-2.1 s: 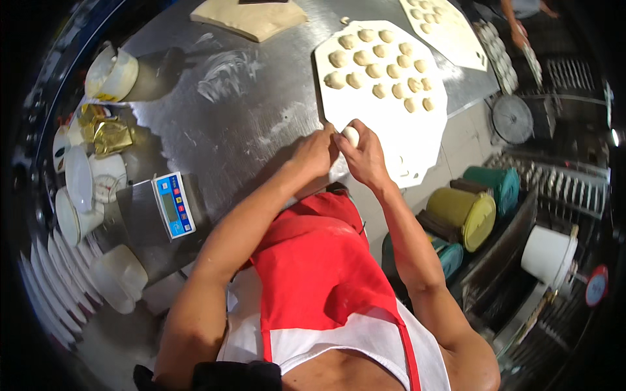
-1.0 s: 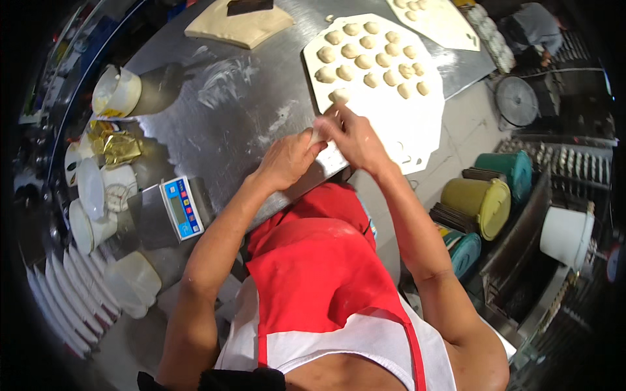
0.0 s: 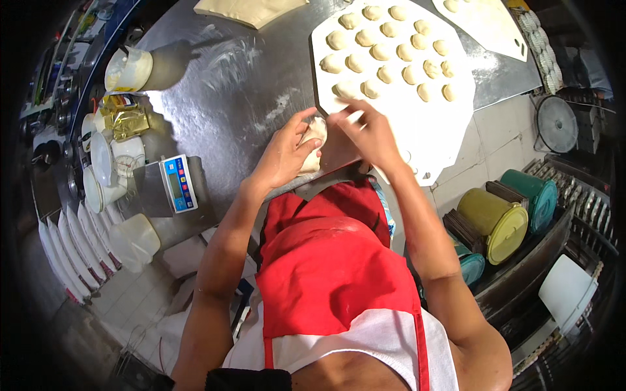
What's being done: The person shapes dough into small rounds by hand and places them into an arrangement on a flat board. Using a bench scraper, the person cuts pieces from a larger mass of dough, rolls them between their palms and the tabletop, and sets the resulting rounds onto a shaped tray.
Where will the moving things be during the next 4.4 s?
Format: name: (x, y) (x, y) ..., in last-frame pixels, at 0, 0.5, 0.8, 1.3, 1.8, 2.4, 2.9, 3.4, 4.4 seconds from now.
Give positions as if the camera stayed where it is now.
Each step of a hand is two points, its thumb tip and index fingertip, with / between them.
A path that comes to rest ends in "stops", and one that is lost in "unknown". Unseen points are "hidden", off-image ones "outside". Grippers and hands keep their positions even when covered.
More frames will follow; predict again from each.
short piece of dough: (313, 144) (330, 147) (334, 145) (318, 148) (332, 141) (332, 139) (335, 144) (304, 178) (291, 204)
small dough round: hidden (343, 132) (344, 136) (367, 111) stops
small dough round: hidden hidden hidden hidden (344, 134) (404, 102) stops
left hand: (317, 136)/(318, 113) (333, 158)/(328, 152) (331, 147)/(325, 137) (320, 144)/(322, 124) (332, 155)/(327, 151) (330, 145)/(328, 122) (332, 168)/(341, 155) (294, 197)/(315, 191) (339, 159)/(341, 149)
right hand: (337, 117)/(345, 105) (322, 131)/(339, 135) (329, 145)/(340, 132) (327, 136)/(332, 128) (328, 130)/(342, 132) (407, 105)/(414, 95) (343, 136)/(349, 128) (291, 187)/(311, 167) (297, 189)/(306, 171)

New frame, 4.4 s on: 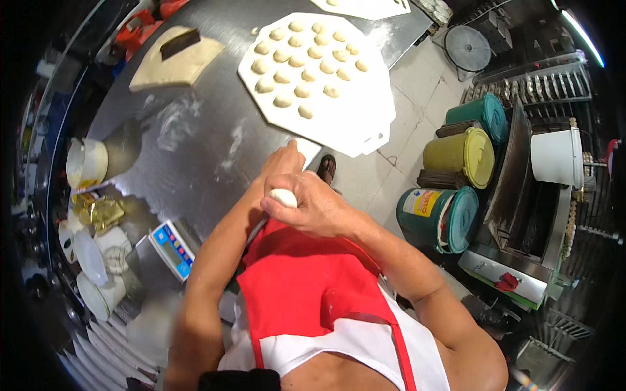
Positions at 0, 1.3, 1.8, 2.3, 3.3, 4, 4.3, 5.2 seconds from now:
bench scraper with wooden handle: (180, 43) (180, 43) (180, 43) (186, 44) (199, 104) (207, 109) stops
short piece of dough: (284, 197) (279, 35) (207, 99) (193, 111) (154, 152) (221, 156) (240, 169) (268, 139)
left hand: (303, 158)/(300, 151) (205, 156)/(208, 158) (201, 98)/(208, 97) (199, 78)/(195, 89) (140, 142)/(162, 158) (218, 170)/(204, 142) (235, 173)/(242, 162) (272, 159)/(270, 156)
right hand: (283, 181)/(283, 167) (272, 39)/(273, 31) (218, 91)/(209, 90) (194, 45)/(189, 38) (205, 117)/(208, 109) (224, 156)/(226, 147) (242, 163)/(242, 156) (265, 135)/(269, 134)

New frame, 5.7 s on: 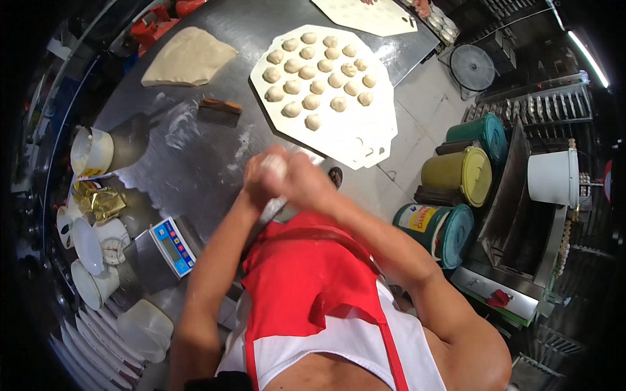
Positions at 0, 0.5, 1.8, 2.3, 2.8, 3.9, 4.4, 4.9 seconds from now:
bench scraper with wooden handle: (219, 111) (219, 111) (205, 178) (164, 61) (247, 80) (223, 43) stops
short piece of dough: (274, 167) (365, 112) hidden hidden hidden hidden (369, 108) (369, 108)
long strip of dough: hidden hidden hidden (198, 76) (181, 97) (215, 142) (249, 145) (278, 152)
left hand: (297, 172)/(296, 161) (279, 169)/(275, 174) (175, 69)/(167, 70) (178, 73)/(170, 73) (164, 125)/(156, 120) (207, 148)/(189, 140) (260, 143)/(249, 135) (285, 153)/(282, 150)
right hand: (276, 163)/(285, 160) (355, 127)/(358, 114) (224, 184)/(207, 165) (167, 61)/(159, 53) (243, 74)/(237, 66) (208, 129)/(204, 101) (260, 135)/(252, 127) (275, 132)/(290, 135)

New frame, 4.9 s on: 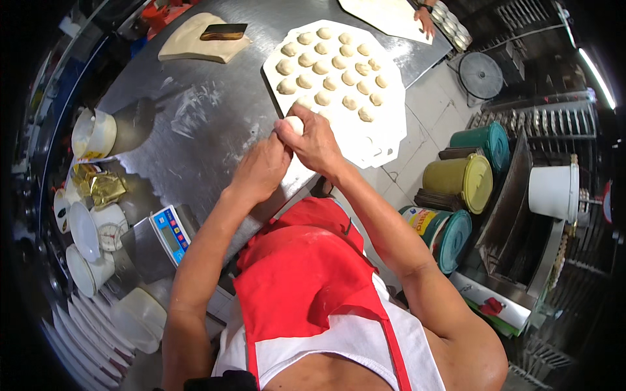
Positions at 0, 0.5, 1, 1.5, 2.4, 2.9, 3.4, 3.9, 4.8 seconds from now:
white octagonal dough tray: (337, 88) (337, 88) (332, 87) (336, 83) outside stops
white octagonal dough tray: (386, 16) (386, 16) (386, 16) (386, 16) (382, 16) (391, 35) (370, 88) (335, 78) (335, 78)
long strip of dough: (277, 147) (248, 181) (264, 171) (253, 177) (258, 167) (254, 171) (245, 181) (249, 184) (262, 164)
small dough round: (293, 125) (345, 110) (355, 108) (355, 108) (355, 108) (355, 108) hidden hidden hidden
left hand: (285, 148)/(281, 144) (284, 143)/(277, 150) (276, 124)/(277, 134) (289, 121)/(291, 129) (253, 121)/(256, 134) (265, 123)/(266, 129) (287, 111)/(288, 120) (292, 121)/(285, 124) (263, 140)/(243, 116)
right hand: (275, 126)/(291, 129) (341, 123)/(344, 112) (373, 163)/(379, 172) (386, 147)/(380, 150) (424, 43)/(434, 46) (434, 70)/(432, 70) (410, 149)/(408, 148) (360, 55)/(364, 50) (278, 77)/(276, 75)

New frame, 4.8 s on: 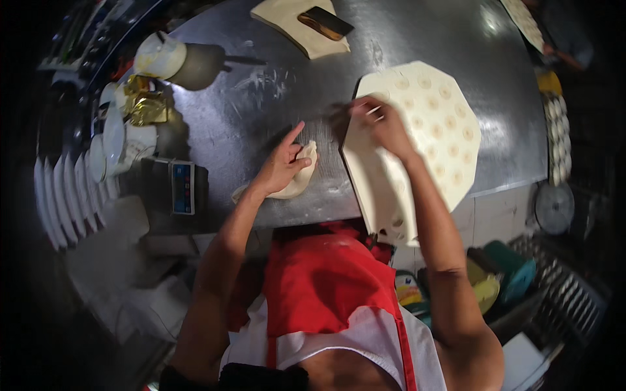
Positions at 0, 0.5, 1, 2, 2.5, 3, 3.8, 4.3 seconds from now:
long strip of dough: (291, 184) (268, 179) (271, 175) (296, 158) (344, 127) (327, 139) (341, 141) (332, 142)
small dough round: hidden hidden (329, 134) (388, 94) stops
small dough round: hidden hidden hidden hidden (383, 117) (411, 82) stops
small dough round: hidden hidden hidden hidden hidden hidden (438, 95) (431, 71)
left hand: (307, 163)/(305, 126) (304, 174)/(301, 174) (336, 149)/(332, 140) (305, 161)/(303, 160) (353, 131)/(350, 123) (339, 133)/(337, 113) (355, 124)/(355, 117) (333, 139)/(335, 123)
right hand: (359, 114)/(361, 107) (301, 154)/(321, 157) (319, 136)/(327, 140) (309, 138)/(317, 135) (367, 117)/(375, 115) (356, 123)/(359, 112) (423, 97)/(429, 91) (414, 90)/(410, 76)

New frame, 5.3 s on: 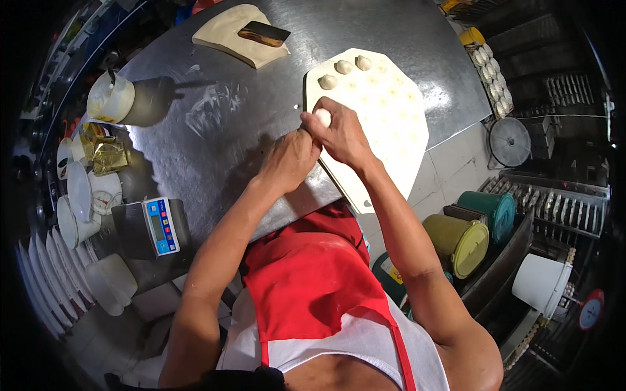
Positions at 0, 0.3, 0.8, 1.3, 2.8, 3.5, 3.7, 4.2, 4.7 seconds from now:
long strip of dough: (298, 147) (287, 162) (294, 151) (315, 136) (304, 129) (329, 121) (333, 120) (347, 130) (346, 135)
small dough round: (322, 117) (328, 103) (350, 83) stops
small dough round: hidden hidden hidden (336, 113) (369, 73) (369, 73) (374, 74) stops
small dough round: hidden hidden hidden hidden (323, 115) (380, 65) stops
left hand: (311, 144)/(304, 141) (309, 129)/(302, 122) (302, 136)/(295, 115) (324, 138)/(318, 131) (319, 132)/(314, 128) (333, 120)/(328, 99) (334, 122)/(329, 99) (348, 137)/(343, 137) (352, 142)/(342, 143)
right hand: (301, 122)/(314, 124) (324, 116)/(328, 109) (324, 116)/(322, 107) (319, 116)/(327, 119) (311, 122)/(316, 124) (375, 72)/(377, 69) (371, 81)/(372, 72) (364, 111)/(360, 105) (353, 116)/(361, 124)

